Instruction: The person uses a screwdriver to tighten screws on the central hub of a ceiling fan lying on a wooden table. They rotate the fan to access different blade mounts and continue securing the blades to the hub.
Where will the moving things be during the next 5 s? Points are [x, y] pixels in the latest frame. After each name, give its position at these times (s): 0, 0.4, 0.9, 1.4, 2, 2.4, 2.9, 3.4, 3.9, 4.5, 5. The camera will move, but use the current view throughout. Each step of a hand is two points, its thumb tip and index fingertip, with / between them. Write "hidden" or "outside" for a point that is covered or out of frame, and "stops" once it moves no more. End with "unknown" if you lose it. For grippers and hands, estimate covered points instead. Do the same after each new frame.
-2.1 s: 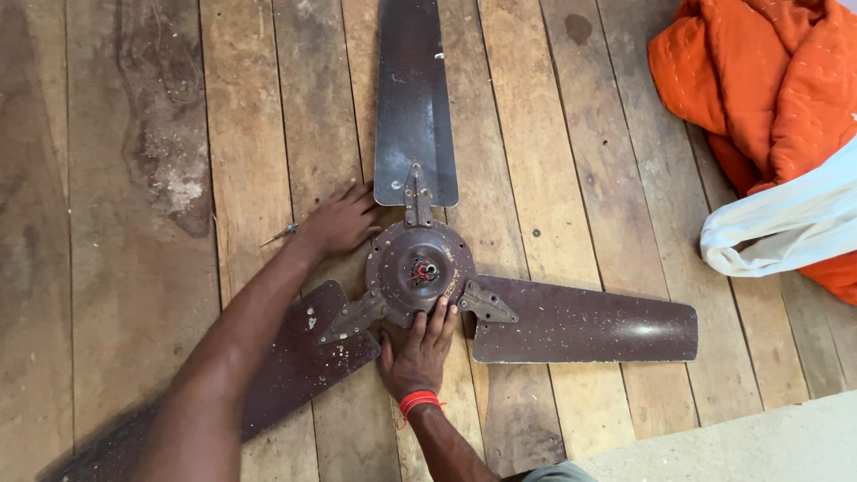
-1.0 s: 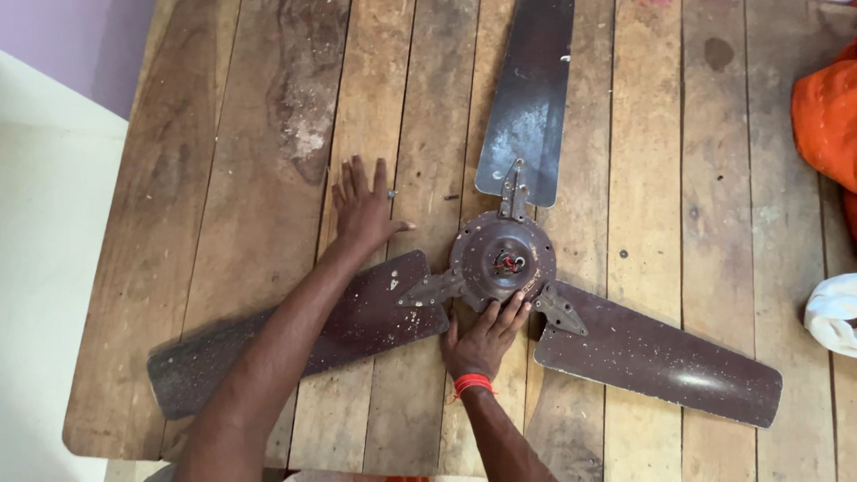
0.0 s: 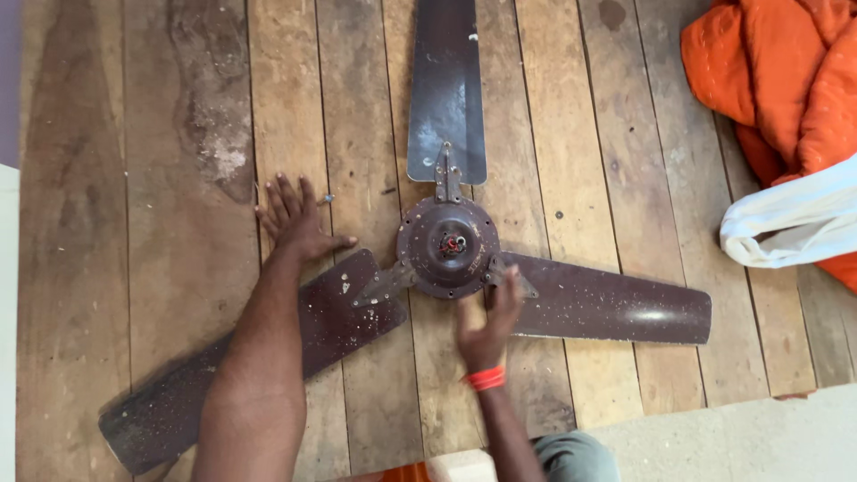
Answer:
right hand: [467, 295]/[504, 272] [497, 217]/[498, 236] [502, 219]/[498, 233] [492, 171]/[484, 192] [499, 161]/[464, 189] [499, 154]/[461, 161] [494, 163]/[458, 189] [486, 185]/[463, 188] [497, 180]/[470, 196] [499, 181]/[468, 189] [509, 186]/[508, 176]

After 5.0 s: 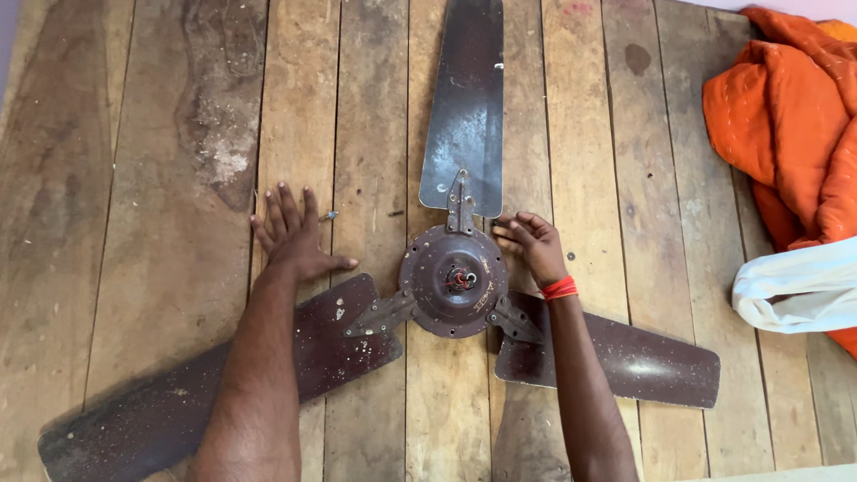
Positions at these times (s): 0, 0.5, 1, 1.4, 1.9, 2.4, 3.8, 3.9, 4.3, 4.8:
small metal screw: [497, 224] [504, 222] [481, 226] [475, 232] stops
left hand: [357, 263]/[300, 186] [357, 267]/[300, 187] [362, 251]/[304, 186] [437, 218]/[416, 225] [458, 230]/[448, 225] stops
right hand: [514, 223]/[513, 213] [506, 222]/[510, 220] [486, 231]/[493, 231] [483, 238]/[483, 233] [475, 235]/[481, 228] [478, 234]/[485, 228] [479, 232]/[485, 231] [481, 231]/[483, 228] [480, 233]/[483, 237] [476, 234]/[479, 235]

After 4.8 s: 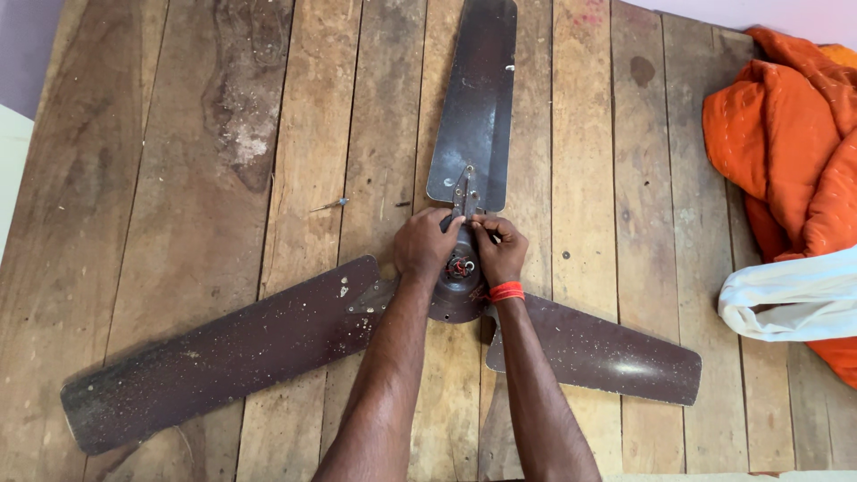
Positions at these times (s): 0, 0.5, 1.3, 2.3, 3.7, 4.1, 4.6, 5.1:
small blue-capped screwdriver: [332, 205] [332, 205] [332, 205] [332, 205] [332, 205] [332, 205] [339, 201] [404, 212]
left hand: [461, 219]/[448, 213] [461, 219]/[448, 213] [460, 221]/[447, 213] [461, 219]/[448, 214] [453, 213]/[447, 221] [433, 207]/[429, 202] [338, 209]/[341, 201] [406, 213]/[399, 201]
right hand: [477, 224]/[480, 225] [476, 225]/[479, 224] [474, 225]/[479, 229] [472, 227]/[481, 232] [483, 226]/[484, 225] [457, 231]/[480, 223] stops

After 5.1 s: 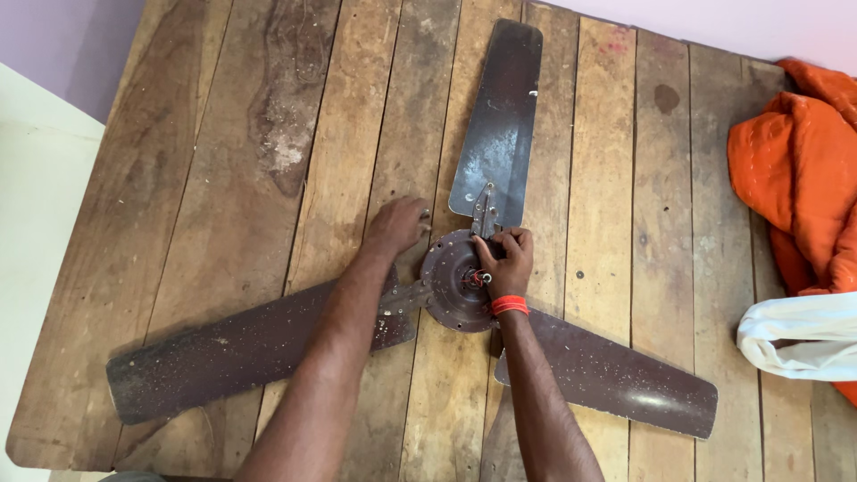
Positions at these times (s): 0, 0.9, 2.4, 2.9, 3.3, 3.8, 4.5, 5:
small blue-capped screwdriver: [423, 221] [486, 307] [507, 320] [507, 317] [506, 314] [505, 315] [502, 315] [510, 320]
left hand: [427, 223]/[420, 211] [475, 301]/[482, 297] [463, 279]/[465, 269] [459, 281]/[465, 276] [464, 284]/[468, 282] [466, 287]/[468, 277] [474, 294]/[470, 267] [461, 388]/[461, 347]
right hand: [477, 240]/[496, 242] [473, 299]/[476, 288] [502, 315]/[507, 313] [502, 312]/[508, 310] [500, 311]/[506, 307] [502, 313]/[507, 309] [498, 314]/[506, 310] [502, 313]/[509, 318]

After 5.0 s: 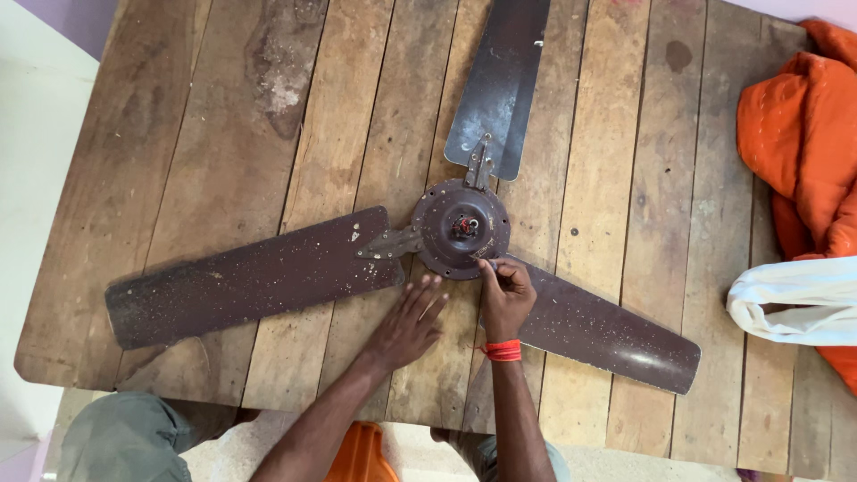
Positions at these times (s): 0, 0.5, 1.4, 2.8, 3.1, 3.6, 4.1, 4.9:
small blue-capped screwdriver: [491, 264] [509, 260] [486, 270] [486, 266] [484, 266] [485, 261] [478, 268] hidden
brown speckled fan blade: [600, 331] [600, 331] [600, 331] [600, 331] [600, 331] [600, 331] [600, 331] [580, 323]
left hand: [442, 334]/[444, 294] [445, 310]/[449, 272] [444, 308]/[454, 272] stops
right hand: [487, 262]/[493, 267] [511, 264]/[516, 259] [484, 276]/[494, 274] [491, 271]/[491, 261] [489, 271]/[486, 262] [488, 268]/[490, 260] [473, 271]/[483, 267] [493, 322]/[487, 311]

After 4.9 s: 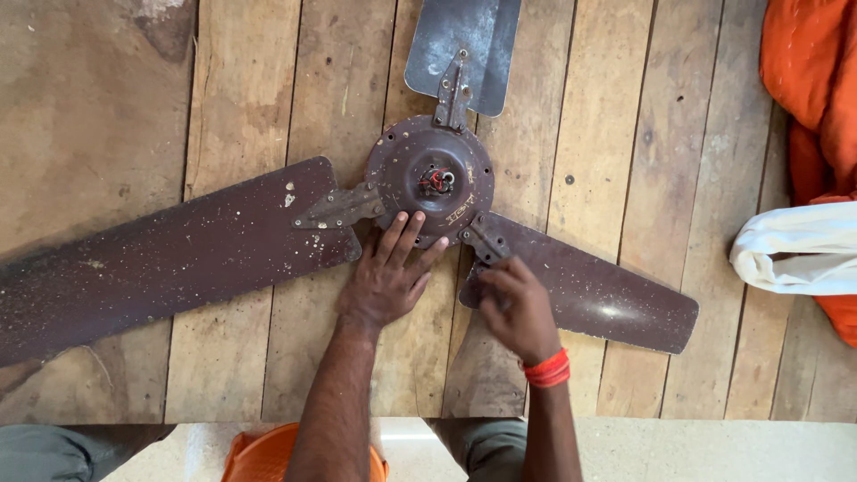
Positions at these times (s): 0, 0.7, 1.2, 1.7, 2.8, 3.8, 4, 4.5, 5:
small blue-capped screwdriver: hidden hidden [502, 238] [504, 223] [494, 223] [486, 213] [491, 215] [512, 222] [506, 214]
brown speckled fan blade: [584, 289] [565, 316] stops
right hand: [488, 295]/[482, 284] [456, 286]/[464, 275] [510, 252]/[505, 235] [502, 222]/[509, 213] [493, 220]/[503, 213] [490, 216]/[493, 203] [492, 217]/[496, 204] [516, 213]/[531, 196] [503, 221]/[515, 205]

